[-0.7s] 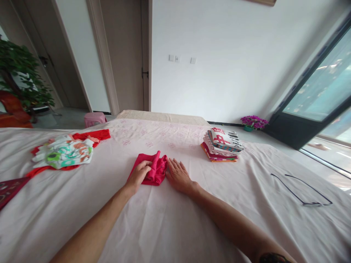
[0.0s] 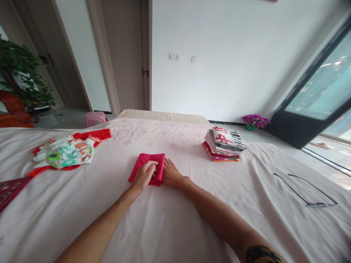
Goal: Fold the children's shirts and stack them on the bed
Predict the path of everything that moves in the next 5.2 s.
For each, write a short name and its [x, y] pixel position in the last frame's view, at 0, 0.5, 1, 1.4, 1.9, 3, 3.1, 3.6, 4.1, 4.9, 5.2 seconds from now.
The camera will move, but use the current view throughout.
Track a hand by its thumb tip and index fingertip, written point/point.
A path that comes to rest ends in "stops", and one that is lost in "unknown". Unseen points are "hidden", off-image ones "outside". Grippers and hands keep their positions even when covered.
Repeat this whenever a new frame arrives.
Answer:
pink-red children's shirt: [148, 167] [148, 167] [151, 169] [150, 168] [149, 167] [151, 169] [152, 169] [151, 169] [149, 168] [170, 160] [219, 127]
left hand: [155, 167]/[157, 163] [159, 176]/[163, 173] [153, 180]/[155, 178] [156, 184]/[155, 178] [153, 182]/[155, 182] [151, 164]/[153, 162] [154, 168]/[155, 160] [142, 166]/[138, 156] [143, 166]/[143, 164] [146, 167]/[145, 159] [145, 168]/[145, 160]
right hand: [160, 172]/[155, 160] [164, 163]/[161, 152] [166, 169]/[159, 161] [166, 179]/[160, 180] [163, 180]/[162, 181] [161, 166]/[159, 154] [158, 169]/[159, 156] [161, 168]/[167, 158] [161, 168]/[164, 160] [178, 148]/[179, 145] [229, 118]/[228, 117]

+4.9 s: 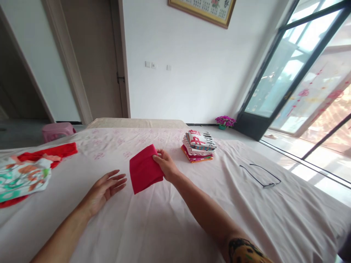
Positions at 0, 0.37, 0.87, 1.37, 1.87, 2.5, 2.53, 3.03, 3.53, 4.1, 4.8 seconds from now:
pink-red children's shirt: [145, 169] [190, 130] [202, 133] [202, 136] stops
right hand: [153, 155]/[155, 152] [198, 122]/[197, 121] [208, 130]/[208, 130] [208, 131]/[209, 128] [193, 140]/[188, 133] [191, 144]/[194, 131] [192, 144]/[195, 132] [196, 139]/[194, 133] [202, 142]/[194, 132] [201, 138]/[194, 131] [195, 139]/[190, 132]

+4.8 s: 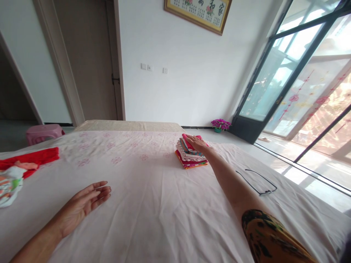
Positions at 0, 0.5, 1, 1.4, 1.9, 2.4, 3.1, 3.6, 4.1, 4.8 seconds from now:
white printed shirt with orange trim: [9, 188] [9, 188] [9, 188] [9, 188] [9, 188] [9, 188] outside [110, 195] [114, 193] [115, 191]
left hand: [103, 193]/[105, 184] [102, 194]/[104, 184] [101, 193]/[105, 184] [96, 189]/[98, 182] [63, 191]/[57, 182] [52, 189]/[38, 181] outside [109, 188]/[116, 178] [88, 185]/[90, 178] [86, 187]/[89, 183]
right hand: [189, 143]/[184, 136] [180, 140]/[176, 138] [149, 178]/[150, 169] [151, 179]/[149, 171] [151, 179]/[149, 170] stops

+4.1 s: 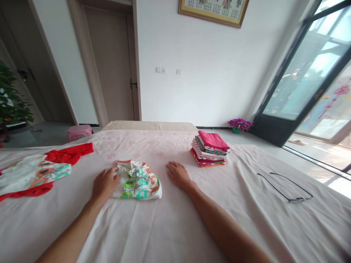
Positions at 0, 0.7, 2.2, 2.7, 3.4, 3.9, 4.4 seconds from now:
white printed shirt with orange trim: [137, 183] [137, 182] [138, 183] [153, 184] [154, 188] [151, 190] [149, 188]
left hand: [117, 175]/[117, 169] [115, 175]/[117, 173] [129, 174]/[127, 167] [158, 208]/[168, 189] [152, 201]/[162, 193] [142, 203]/[146, 205] [116, 180]/[124, 164]
right hand: [169, 172]/[167, 166] [169, 172]/[167, 167] [170, 171]/[167, 166] [168, 169]/[163, 169] [184, 160]/[182, 162] [171, 175]/[164, 175] [178, 152]/[177, 157]

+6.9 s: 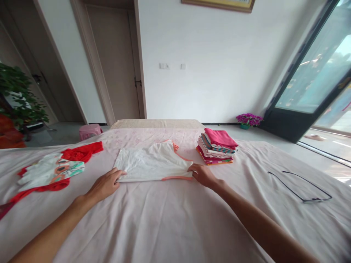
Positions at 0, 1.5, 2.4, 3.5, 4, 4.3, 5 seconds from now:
white printed shirt with orange trim: [152, 164] [147, 181] [152, 181] [149, 179] [147, 180] [146, 179] [143, 180]
left hand: [114, 181]/[124, 175] [134, 168]/[130, 161] [142, 165]/[139, 158] [120, 190]/[120, 178] stops
right hand: [196, 173]/[187, 171] [162, 172]/[165, 162] [176, 170]/[177, 160] [188, 170]/[187, 163] [197, 181]/[199, 181] [195, 186]/[194, 177] [180, 181]/[178, 177]

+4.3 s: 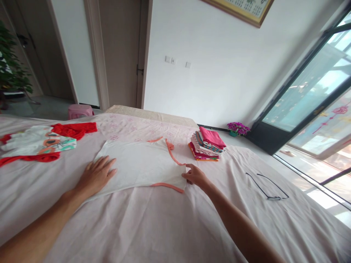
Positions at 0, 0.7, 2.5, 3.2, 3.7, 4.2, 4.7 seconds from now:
white printed shirt with orange trim: [139, 164] [136, 164] [134, 159] [136, 156] [139, 156] [141, 156] [140, 158]
left hand: [114, 170]/[114, 161] [114, 170]/[115, 161] [98, 164]/[99, 164] [105, 153]/[103, 152] [130, 163]/[131, 155] [115, 160]/[114, 151] [116, 159]/[114, 151]
right hand: [184, 175]/[184, 168] [172, 169]/[169, 166] [171, 159]/[172, 165] [169, 155]/[171, 157] [155, 169]/[154, 157] [170, 153]/[169, 152] [167, 137]/[166, 134]

